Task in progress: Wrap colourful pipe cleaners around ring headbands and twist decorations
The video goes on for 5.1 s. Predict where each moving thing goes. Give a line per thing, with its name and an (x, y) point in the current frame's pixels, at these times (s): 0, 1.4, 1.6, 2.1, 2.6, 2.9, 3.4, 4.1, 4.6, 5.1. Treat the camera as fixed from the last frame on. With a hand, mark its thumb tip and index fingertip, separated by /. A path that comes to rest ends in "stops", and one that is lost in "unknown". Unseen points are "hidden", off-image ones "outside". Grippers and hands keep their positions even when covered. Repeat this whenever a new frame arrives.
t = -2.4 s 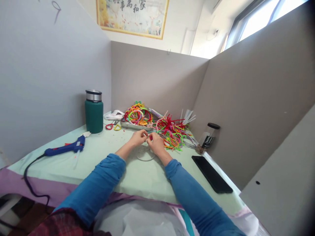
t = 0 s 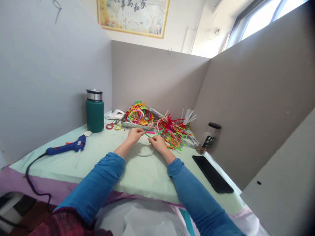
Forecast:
thin white ring headband with pink wrapping: (145, 144) (144, 143) (145, 144) (146, 145) (146, 149) (148, 151) (147, 150) stops
green pipe cleaner: (149, 136) (164, 123) (165, 148) (167, 150) (161, 144) (167, 123) (149, 118) (132, 126) (136, 121) (154, 115)
left hand: (145, 132)/(144, 133) (145, 132)/(143, 135) (145, 133)/(144, 135) (145, 134)/(145, 137) (148, 140)/(147, 143) (150, 141)/(149, 145) (151, 138)/(148, 143) (147, 138)/(147, 142) (147, 139)/(148, 140) (148, 136)/(146, 140)
right hand: (150, 138)/(151, 143) (149, 135)/(148, 135) (147, 138)/(146, 136) (147, 138)/(147, 138) (148, 136)/(148, 139) (151, 135)/(155, 140) (150, 136)/(150, 139) (150, 140)/(148, 140) stops

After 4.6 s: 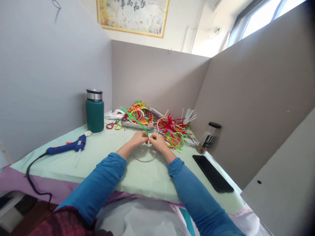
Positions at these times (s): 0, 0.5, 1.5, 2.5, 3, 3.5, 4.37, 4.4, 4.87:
thin white ring headband with pink wrapping: (145, 149) (146, 148) (144, 149) (147, 148) (147, 147) (148, 141) (144, 133) stops
green pipe cleaner: (136, 121) (155, 115) (162, 126) (151, 126) (151, 126) (151, 133) (168, 130) stops
left hand: (147, 139)/(148, 140) (148, 136)/(146, 140) (148, 137)/(147, 137) (148, 137)/(150, 135) (148, 136)/(149, 136) (148, 131)/(147, 132) (147, 132)/(145, 134) stops
right hand: (150, 139)/(150, 142) (149, 139)/(149, 141) (149, 140)/(149, 143) (151, 137)/(151, 138) (150, 135)/(151, 136) (161, 127)/(154, 134) (152, 132)/(152, 138) stops

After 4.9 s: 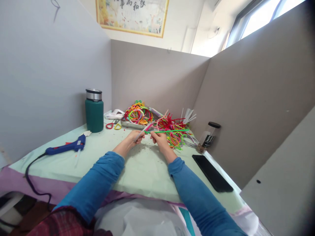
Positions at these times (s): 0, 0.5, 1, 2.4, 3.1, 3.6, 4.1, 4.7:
thin white ring headband with pink wrapping: (144, 132) (149, 135) (148, 139) stops
green pipe cleaner: (167, 131) (168, 127) (162, 144) (158, 162) (160, 157) (152, 154) (152, 153) (141, 145)
right hand: (152, 132)/(151, 138) (151, 132)/(149, 136) (146, 137)/(142, 136) (148, 136)/(142, 135) (149, 137)/(144, 136) (149, 136)/(145, 134) stops

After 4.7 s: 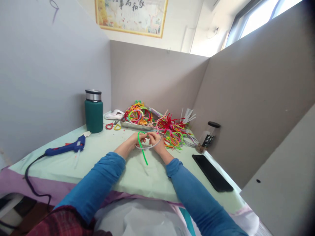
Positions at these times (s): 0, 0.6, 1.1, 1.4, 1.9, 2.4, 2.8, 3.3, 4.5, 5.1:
thin white ring headband with pink wrapping: (149, 140) (149, 141) (150, 141) (152, 142) (153, 144) (152, 145) (148, 146) (144, 148) stops
green pipe cleaner: (141, 146) (138, 144) (137, 139) (139, 126) (127, 130) (134, 128) (132, 125) (134, 122) (129, 123) (129, 123)
left hand: (150, 133)/(147, 138) (150, 132)/(147, 136) (148, 129)/(148, 136) (143, 129)/(145, 136) (150, 133)/(148, 137) unknown
right hand: (149, 135)/(146, 135) (150, 133)/(150, 135) (150, 132)/(150, 137) (150, 133)/(149, 137) (152, 133)/(151, 134) (150, 133)/(149, 135) (148, 136)/(148, 136) (148, 138)/(148, 140) stops

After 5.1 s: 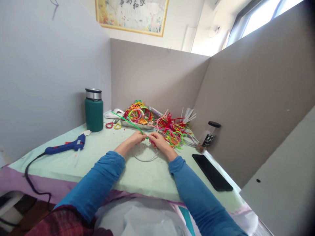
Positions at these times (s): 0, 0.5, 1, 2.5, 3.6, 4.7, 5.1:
green pipe cleaner: (129, 122) (132, 122) (130, 137) (134, 127) (133, 132) stops
left hand: (150, 136)/(145, 138) (151, 136)/(146, 138) (147, 133)/(148, 134) (147, 136)/(148, 135) (147, 140)/(148, 139) stops

